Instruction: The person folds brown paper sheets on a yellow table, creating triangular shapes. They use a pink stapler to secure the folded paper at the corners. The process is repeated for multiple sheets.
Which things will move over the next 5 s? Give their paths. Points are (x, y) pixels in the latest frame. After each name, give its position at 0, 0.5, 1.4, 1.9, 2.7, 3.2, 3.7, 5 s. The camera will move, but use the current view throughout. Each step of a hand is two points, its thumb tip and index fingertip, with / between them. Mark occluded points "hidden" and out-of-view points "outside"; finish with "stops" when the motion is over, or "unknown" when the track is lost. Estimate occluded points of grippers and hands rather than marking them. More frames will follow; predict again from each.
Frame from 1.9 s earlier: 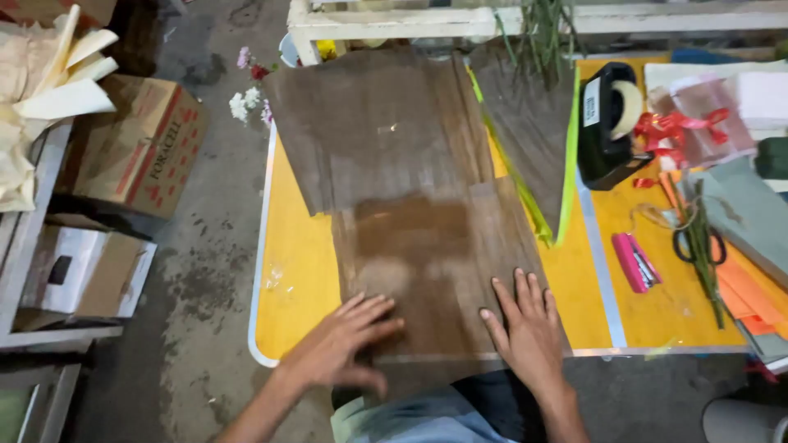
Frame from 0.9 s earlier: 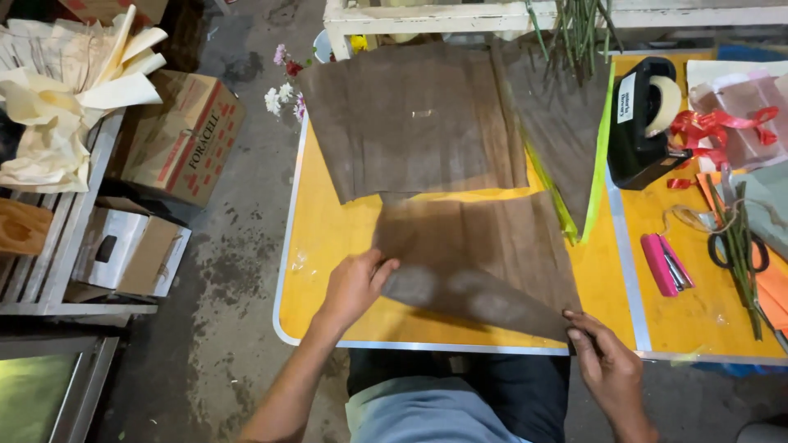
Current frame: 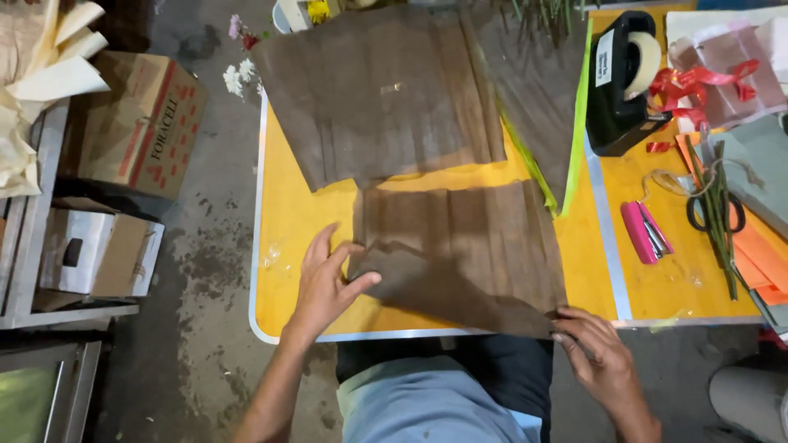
brown paper sheet: (462, 256) (456, 251) (427, 206) (434, 208) (438, 211) (437, 208) (450, 210) (443, 218)
left hand: (379, 276)/(362, 254) (379, 231)/(376, 227) (315, 168)/(317, 151) (363, 192)/(336, 203) (351, 185)/(331, 198) (349, 159)/(339, 154) (347, 142)/(348, 145) (420, 218)/(405, 183)
right hand: (558, 340)/(555, 326) (538, 341)/(531, 337) (495, 294)/(493, 290) (511, 294)/(515, 281) (485, 291)/(469, 268) (487, 291)/(476, 274) (485, 290)/(477, 274) (499, 313)/(499, 299)

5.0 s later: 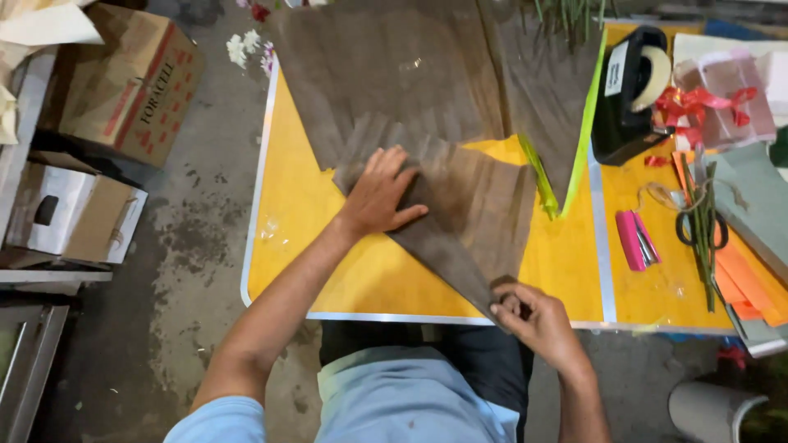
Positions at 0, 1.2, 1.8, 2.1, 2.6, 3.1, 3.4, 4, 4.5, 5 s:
left hand: (426, 209)/(415, 172) (434, 207)/(419, 164) (424, 193)/(419, 160) (421, 187)/(418, 154) (473, 247)/(490, 208) (435, 167)/(436, 127) (406, 126)/(393, 79) (413, 149)/(411, 105) (427, 188)/(434, 154) (422, 185)/(435, 153)
right hand: (494, 310)/(495, 297) (454, 308)/(454, 278) (413, 235)/(417, 198) (431, 264)/(436, 231) (435, 273)/(440, 241) (440, 273)/(446, 241) (451, 279)/(458, 247) (451, 279)/(457, 247) (465, 258)/(464, 228) (408, 204)/(420, 172)

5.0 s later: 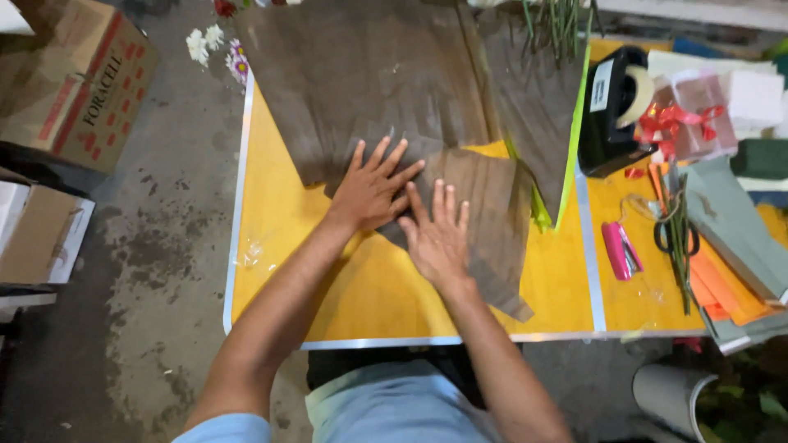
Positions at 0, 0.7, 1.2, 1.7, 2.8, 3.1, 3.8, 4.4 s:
brown paper sheet: (449, 215) (442, 208) (444, 206) (445, 216) (459, 263) (438, 262) (442, 287) (457, 250)
left hand: (414, 198)/(425, 164) (417, 200)/(422, 163) (415, 197)/(422, 166) (385, 143)/(361, 98) (409, 286)/(411, 254) (396, 269)/(421, 239) (379, 313)/(404, 293) (388, 289)/(392, 263)
right hand: (400, 219)/(411, 185) (459, 269)/(471, 229) (447, 254)/(447, 220) (453, 262)/(449, 233) (448, 374)/(435, 335) (607, 424)/outside (478, 374)/(472, 362) (474, 253)/(478, 265)

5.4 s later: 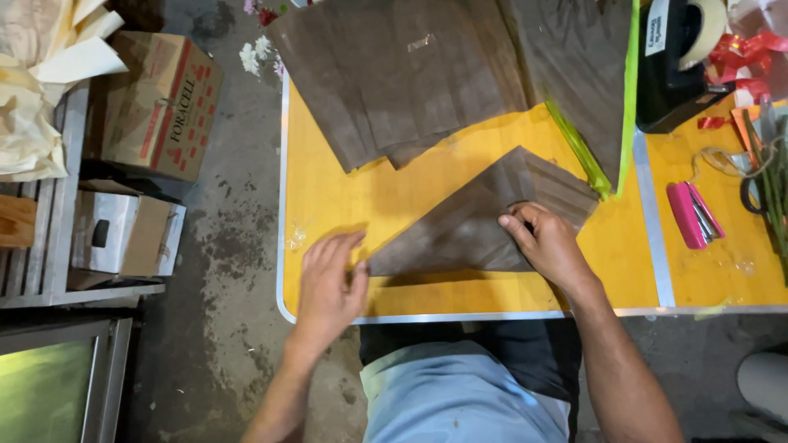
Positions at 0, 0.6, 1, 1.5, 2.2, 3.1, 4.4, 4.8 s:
brown paper sheet: (486, 221) (490, 217) (491, 218) (493, 216) (491, 217) (495, 214) (493, 209) (495, 205)
left hand: (370, 267)/(372, 238) (474, 247)/(469, 209) (477, 248)/(466, 208) (479, 249)/(465, 204) (481, 248)/(466, 203) (480, 263)/(470, 213) (369, 257)/(364, 214) (479, 236)/(468, 195)
right hand: (502, 218)/(514, 234) (525, 216)/(522, 205) (537, 246)/(544, 234) (540, 243)/(545, 229) (540, 242)/(547, 225) (422, 232)/(429, 200) (454, 210)/(470, 175) (463, 213)/(472, 175)

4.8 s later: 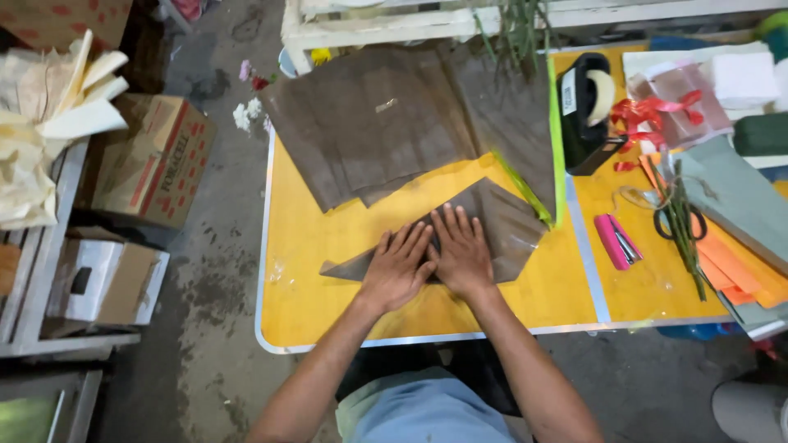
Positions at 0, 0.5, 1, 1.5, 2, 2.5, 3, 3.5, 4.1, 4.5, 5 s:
pink stapler: (617, 241) (617, 241) (617, 241) (617, 241) (617, 241) (617, 241) (617, 241) (617, 241) (609, 231) (556, 193) (436, 185)
left hand: (439, 264)/(430, 229) (442, 273)/(433, 237) (440, 267)/(433, 230) (435, 269)/(436, 234) (436, 268)/(429, 229) (434, 270)/(429, 232) (370, 267)/(359, 242) (446, 213)/(431, 216) (435, 220)/(432, 219) (433, 215)/(433, 213) (434, 215)/(437, 214)
right hand: (428, 246)/(434, 213) (469, 215)/(483, 187) (447, 229)/(455, 202) (404, 246)/(411, 217) (487, 193)/(502, 174) (449, 232)/(454, 206) (453, 227)/(460, 204) (455, 226)/(465, 202) (590, 232)/(624, 224) (532, 202)/(554, 186) (429, 209)/(425, 180)

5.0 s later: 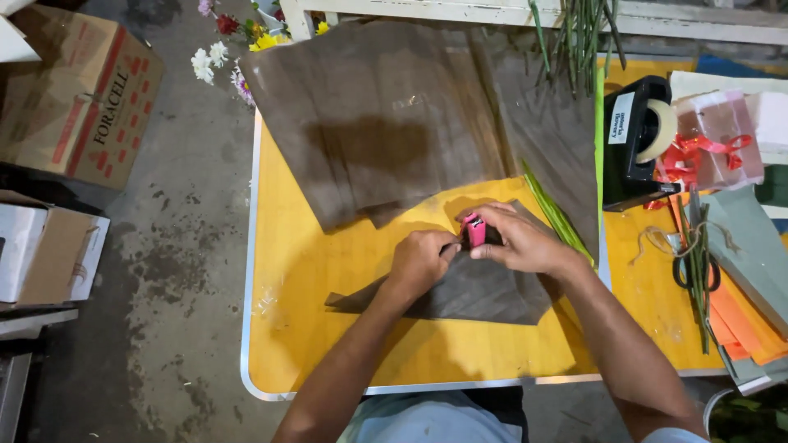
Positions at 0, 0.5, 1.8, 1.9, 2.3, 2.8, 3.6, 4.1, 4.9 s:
brown paper sheet: (465, 277) (466, 276) (484, 285) (480, 246) (545, 187) (581, 218) (559, 179) (572, 160) (576, 150)
pink stapler: (477, 230) (470, 230) (643, 286) stops
left hand: (457, 248)/(459, 245) (456, 246)/(455, 244) (445, 292)/(454, 255) (447, 271)/(452, 228) (525, 215)/(519, 197) (574, 233)/(553, 206) (553, 182)/(541, 162) (555, 175)/(536, 149) (598, 23)/(552, 4)
right hand: (466, 259)/(464, 221) (468, 259)/(463, 229) (595, 245)/(601, 216) (575, 244)/(580, 218) (551, 255)/(557, 227) (573, 245)/(565, 227) (552, 258)/(575, 231) (559, 254)/(575, 233) (561, 252)/(575, 228)

